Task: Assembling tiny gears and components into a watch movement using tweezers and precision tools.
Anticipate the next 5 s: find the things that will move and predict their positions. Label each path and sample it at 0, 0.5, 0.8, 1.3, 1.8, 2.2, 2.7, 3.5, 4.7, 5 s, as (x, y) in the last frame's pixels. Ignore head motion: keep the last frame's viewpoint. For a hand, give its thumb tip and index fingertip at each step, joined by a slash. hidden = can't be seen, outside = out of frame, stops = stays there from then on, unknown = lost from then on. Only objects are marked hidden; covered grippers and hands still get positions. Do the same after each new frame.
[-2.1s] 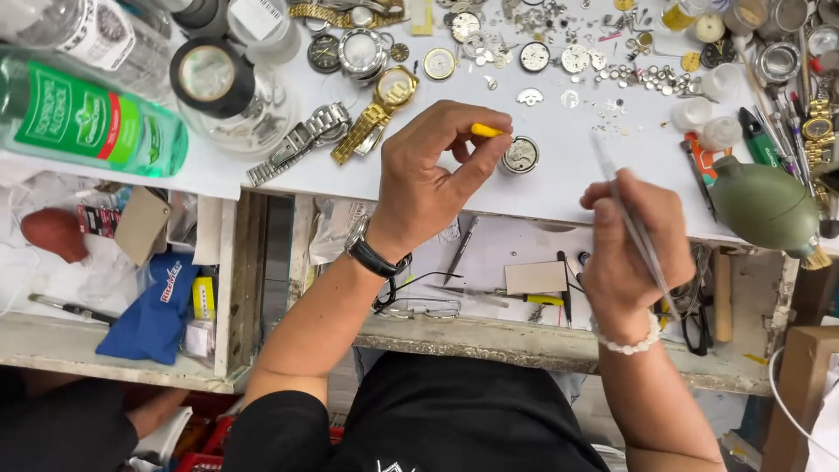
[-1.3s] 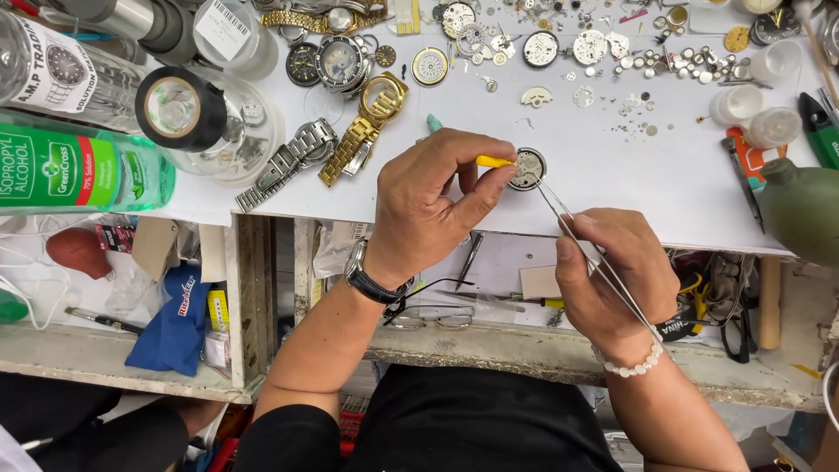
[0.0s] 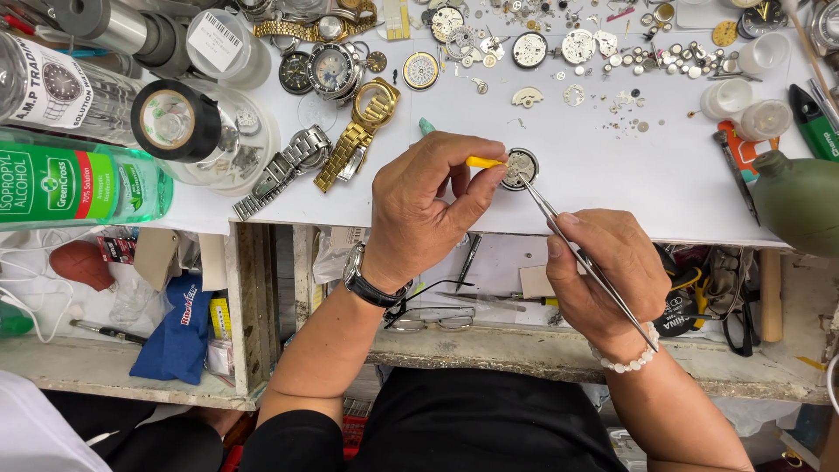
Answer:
yellow plastic pointed stick: (485, 163) (486, 161) (485, 162) (474, 157) (498, 349) (496, 403) (461, 349) (422, 234) (441, 140) (453, 144)
steel tweezers: (589, 264) (590, 263) (592, 263) (602, 263) (630, 382) (653, 416) (687, 408) (675, 215) (649, 216) (651, 215)
left hand: (500, 168)/(496, 155) (500, 167)/(496, 154) (500, 169)/(496, 155) (488, 166)/(482, 151) (509, 378)/(492, 343) (540, 375)/(505, 392) (522, 380)/(479, 359) (435, 246)/(461, 250) (459, 142)/(462, 119) (474, 154)/(468, 129)
right hand: (558, 236)/(562, 223) (558, 235)/(562, 222) (561, 235)/(570, 220) (570, 239)/(583, 221) (568, 375)/(573, 344) (578, 410)/(577, 378) (651, 411)/(634, 390) (647, 191)/(673, 172) (626, 186)/(641, 175) (628, 187)/(641, 176)

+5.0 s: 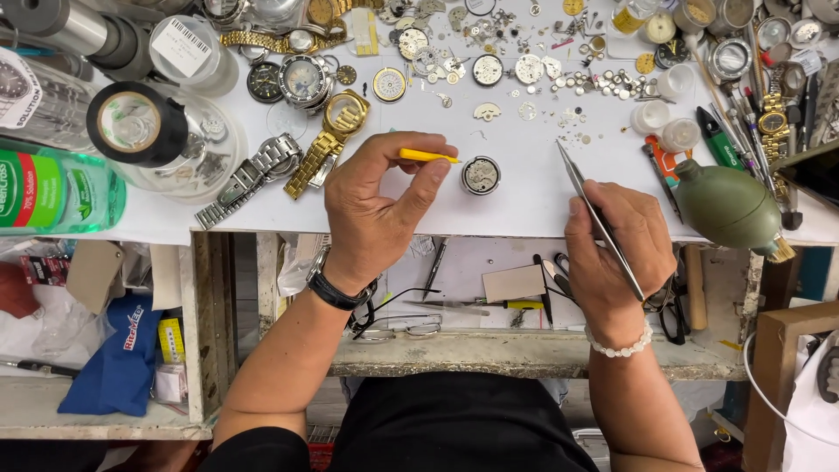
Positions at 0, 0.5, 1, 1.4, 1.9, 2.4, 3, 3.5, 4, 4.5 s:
yellow plastic pointed stick: (427, 156) (460, 172) (463, 172) (462, 171) (461, 172) (462, 171) (504, 289) (506, 337) (513, 373) (536, 299)
steel tweezers: (600, 220) (544, 249) (544, 252) (541, 254) (540, 255) (543, 254) (591, 283) (547, 340) (547, 411) (331, 212)
left hand: (447, 165)/(441, 143) (467, 181)/(467, 161) (466, 182)/(468, 163) (464, 182)/(467, 164) (464, 181)/(467, 162) (464, 181)/(467, 162) (500, 277)/(517, 266) (508, 314)/(493, 331) (521, 328)/(526, 330) (380, 221)/(420, 208)
right hand: (580, 196)/(590, 186) (525, 237)/(528, 235) (524, 238)/(524, 236) (522, 238)/(520, 236) (521, 239)/(519, 238) (522, 239)/(525, 235) (534, 313)/(552, 279) (508, 346)/(515, 335) (512, 387)/(519, 371) (569, 200)/(556, 194)

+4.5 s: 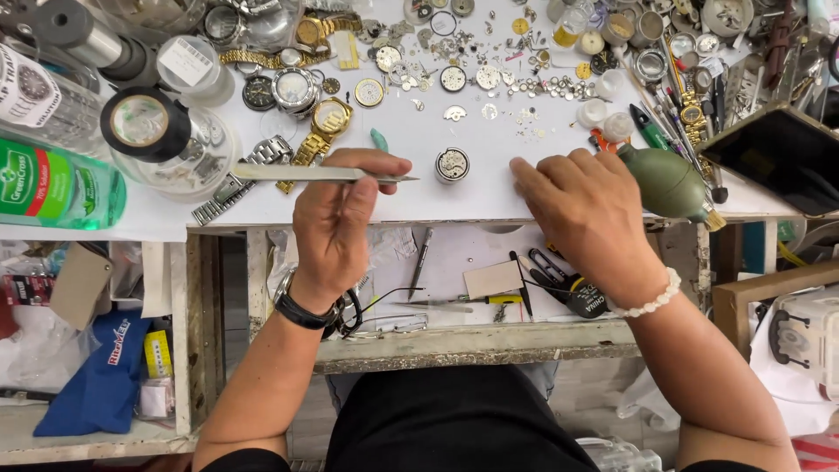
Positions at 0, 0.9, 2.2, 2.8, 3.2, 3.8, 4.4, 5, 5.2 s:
yellow plastic pointed stick: (510, 272) (533, 181) stops
steel tweezers: (325, 173) (345, 188) (366, 156) stops
metal precision screwdriver: (607, 162) (605, 155) (499, 142) (494, 143) (493, 144) (492, 146) stops
left hand: (366, 178)/(400, 171) (384, 185)/(392, 150) (406, 162)/(398, 146) (403, 160)/(395, 147) stops
right hand: (528, 175)/(516, 170) (598, 145)/(618, 146) (499, 139)/(528, 110) (491, 143)/(516, 116) (489, 145)/(513, 118) (484, 146)/(509, 124) (484, 138)/(490, 116) (489, 147)/(502, 125) (492, 148)/(503, 125)

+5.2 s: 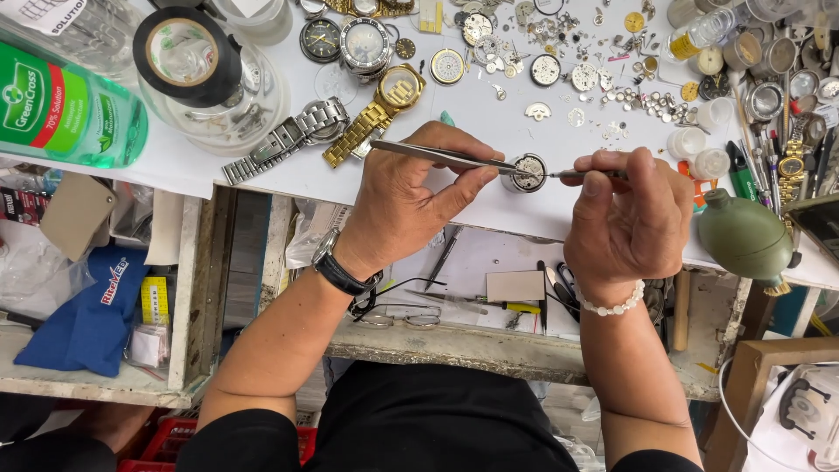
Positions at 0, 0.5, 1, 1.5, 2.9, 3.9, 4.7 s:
steel tweezers: (450, 157) (451, 157) (451, 158) (450, 158) (535, 280) (593, 258) (584, 260)
metal precision screwdriver: (594, 173) (592, 172) (599, 173) (592, 171) (651, 212) stops
left hand: (492, 169)/(487, 156) (492, 170)/(485, 154) (491, 171)/(487, 154) (492, 169)/(487, 156) (536, 305)/(536, 279) (531, 203)/(538, 117) (498, 204)/(431, 69)
right hand: (605, 176)/(643, 160) (602, 175)/(639, 159) (608, 176)/(649, 158) (601, 177)/(638, 158) (633, 228)/(641, 204) (575, 243)/(589, 233) (567, 243)/(574, 241)

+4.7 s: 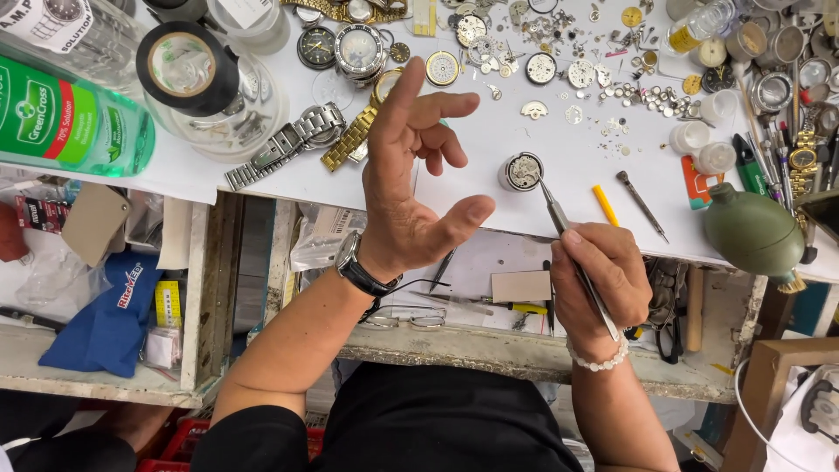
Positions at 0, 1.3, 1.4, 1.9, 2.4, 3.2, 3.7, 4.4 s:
steel tweezers: (579, 260) (428, 156) (426, 146) (443, 150) stops
metal precision screwdriver: (642, 206) (652, 203) (637, 219) (690, 177) (601, 157) (580, 164) stops
left hand: (484, 205)/(413, 73) (495, 167)/(498, 149) (500, 173)/(496, 155) (508, 175)/(505, 160) (507, 173)/(497, 155) (505, 169)/(494, 158) stops
right hand: (562, 242)/(568, 241) (662, 193)/(651, 171) (634, 205)/(620, 191) (672, 173)/(682, 171) (588, 164)/(664, 134) (574, 169)/(636, 141) (570, 171)/(628, 147) (570, 168)/(629, 147)

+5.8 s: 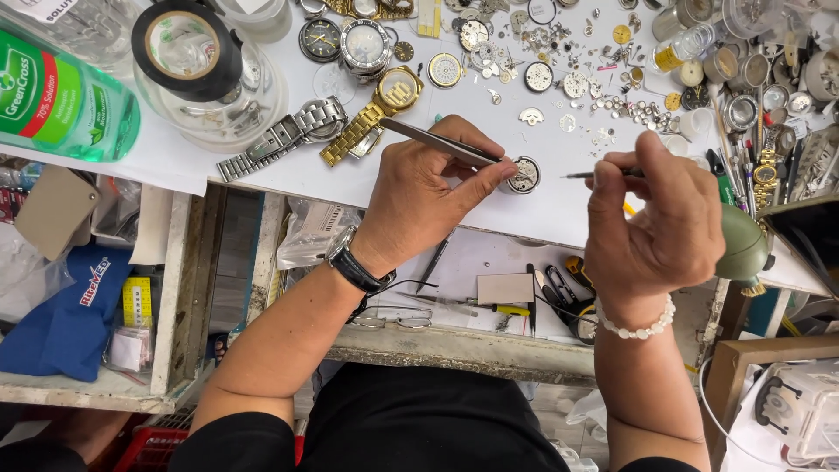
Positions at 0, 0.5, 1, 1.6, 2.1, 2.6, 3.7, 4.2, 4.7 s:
metal precision screwdriver: (606, 173) (595, 168) (579, 164) (578, 165) (578, 165) (575, 170) stops
right hand: (614, 163)/(652, 150) (589, 173)/(651, 144) (578, 172)/(636, 137) (577, 173)/(632, 136) (576, 174)/(633, 140) (557, 168)/(610, 145) (577, 173)/(625, 145) (578, 172)/(620, 148) (568, 166)/(606, 151)

